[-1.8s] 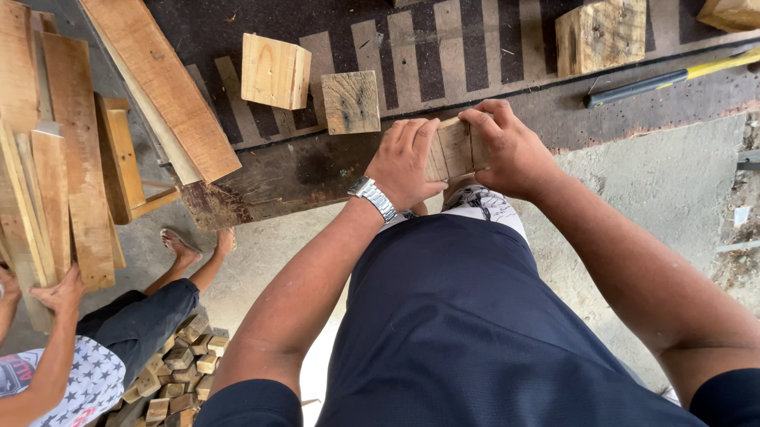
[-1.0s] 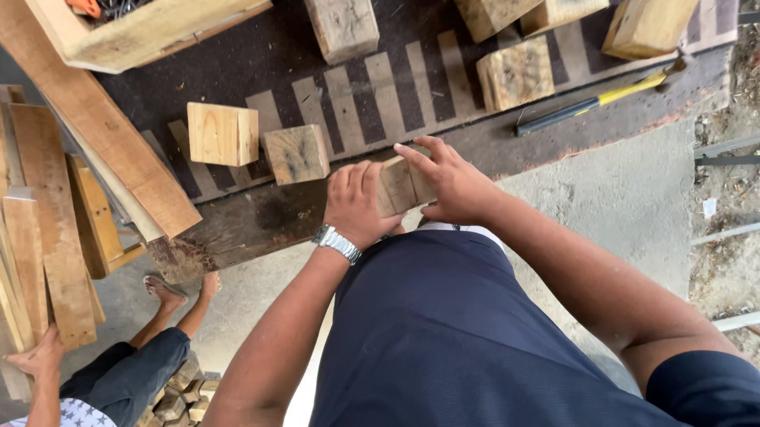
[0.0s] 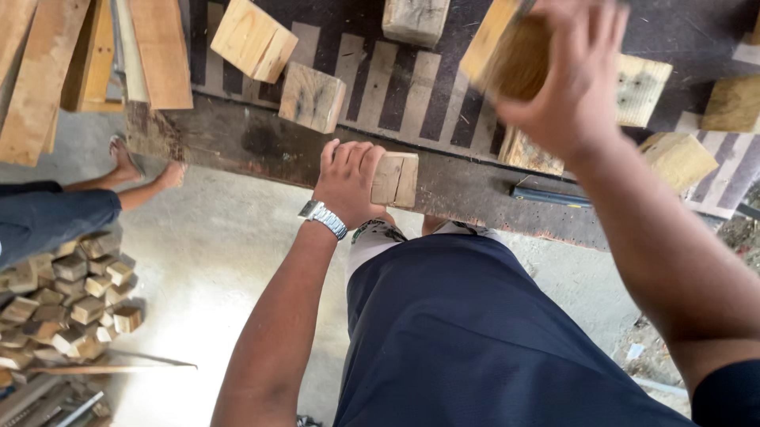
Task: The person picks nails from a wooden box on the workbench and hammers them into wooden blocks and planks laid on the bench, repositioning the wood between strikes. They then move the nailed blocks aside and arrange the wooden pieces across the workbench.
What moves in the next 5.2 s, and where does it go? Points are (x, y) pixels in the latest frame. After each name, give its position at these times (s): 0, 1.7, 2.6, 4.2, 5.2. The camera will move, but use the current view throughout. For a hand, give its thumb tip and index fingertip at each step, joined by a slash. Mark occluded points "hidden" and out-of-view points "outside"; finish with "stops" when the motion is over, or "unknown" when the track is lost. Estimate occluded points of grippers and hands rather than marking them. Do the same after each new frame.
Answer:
golden wooden block: (508, 53) (486, 45) stops
stamped light wooden block: hidden (512, 13) (436, 186) (430, 74) (430, 74)
right hand: (505, 92)/(544, 15) (492, 79)/outside (438, 214)/(444, 166) unknown

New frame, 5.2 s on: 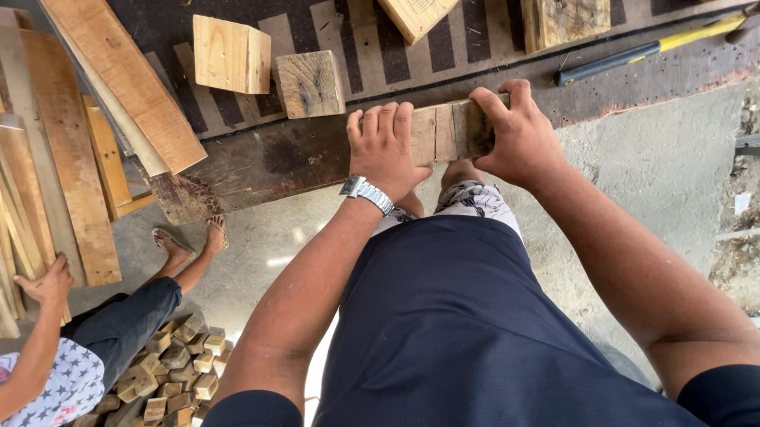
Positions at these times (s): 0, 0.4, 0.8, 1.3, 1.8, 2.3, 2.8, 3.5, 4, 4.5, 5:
long reddish-brown plank: (128, 77) (128, 77) (128, 77) (128, 77) (128, 77) outside (386, 80) (442, 106) (495, 124) (482, 133) (479, 130)
yellow and black hammer: (659, 46) (659, 46) (659, 46) (676, 30) (608, 106) (688, 61) (672, 60) stops
pale yellow wooden block: (230, 55) (230, 55) (230, 55) (225, 8) outside stops
brown end-grain wooden block: (310, 84) (310, 84) (310, 84) (314, 39) outside stops
dark weathered wooden block: (477, 128) (477, 127) (483, 126) (483, 126) (483, 126) (483, 126) (478, 125) (553, 103) (582, 118) (582, 102) (593, 97)
left hand: (429, 171)/(406, 104) (429, 172)/(407, 100) (344, 132)/(272, 94) (346, 71)/(280, 27) (184, 27)/(125, 12) (123, 122)/(57, 82) (277, 189)/(274, 128) (311, 208)/(296, 148) (402, 186)/(400, 116) (562, 134)/(577, 48) (559, 133)/(585, 56)
right hand: (474, 160)/(475, 96) (471, 165)/(477, 81) (569, 102)/(610, 47) (583, 63)/(606, 54) (621, 76)/(626, 65) (628, 97)/(651, 63) (481, 161)/(496, 84) (578, 131)/(582, 56) (574, 133)/(603, 54) (573, 129)/(594, 55) (588, 128)/(609, 50)

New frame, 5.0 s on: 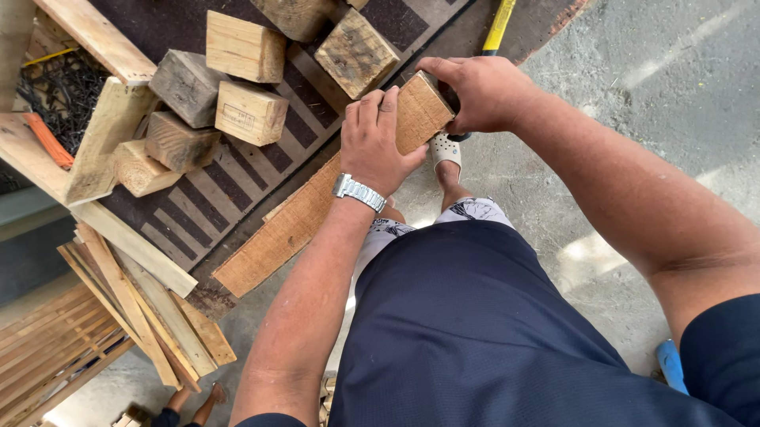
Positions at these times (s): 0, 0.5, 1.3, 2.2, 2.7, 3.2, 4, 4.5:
yellow and black hammer: (499, 30) (499, 30) (499, 30) (499, 30) (504, 62) (553, 100) (502, 275) (481, 266)
dark weathered wooden block: (446, 97) (446, 99) (444, 98) hidden hidden (414, 90) stops
left hand: (423, 149)/(391, 87) (424, 147)/(397, 82) (423, 150)/(395, 83) (427, 152)/(393, 82) (361, 156)/(326, 118) (123, 172)/(103, 162) (114, 110)/(104, 100) (106, 113)/(91, 79)
right hand: (453, 129)/(423, 61) (451, 129)/(421, 62) (450, 131)/(421, 62) (468, 100)/(452, 47) (486, 64)/(504, 34) (530, 112)/(543, 86) (486, 282)/(493, 256) (469, 280)/(475, 255)

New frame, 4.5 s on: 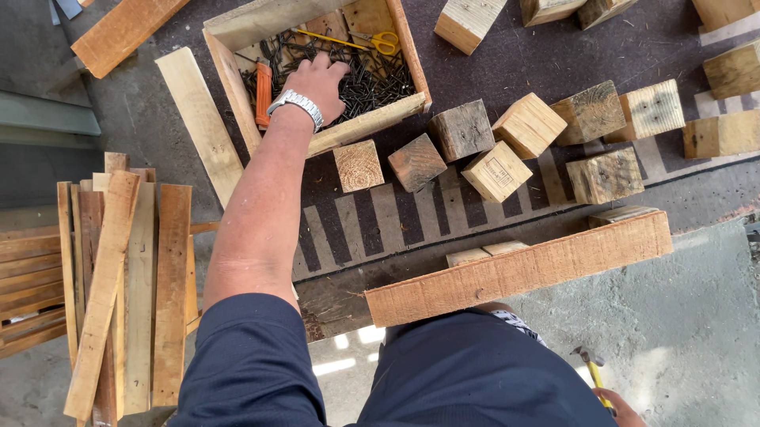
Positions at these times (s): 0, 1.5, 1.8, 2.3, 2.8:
yellow and black hammer: (596, 377) hidden (583, 376) (574, 370) (581, 386)
handful of dark nails: hidden (289, 68) (298, 70) (301, 72) (338, 64)
left hand: (334, 103)/(342, 71) (284, 51)/(291, 48) (298, 60)/(296, 43) (294, 57)/(298, 41) (317, 45)/(332, 48)
right hand: (574, 387)/(575, 364) (558, 394)/(561, 374) (562, 392)/(565, 368) (562, 385)/(559, 368) (567, 399)/(581, 362)

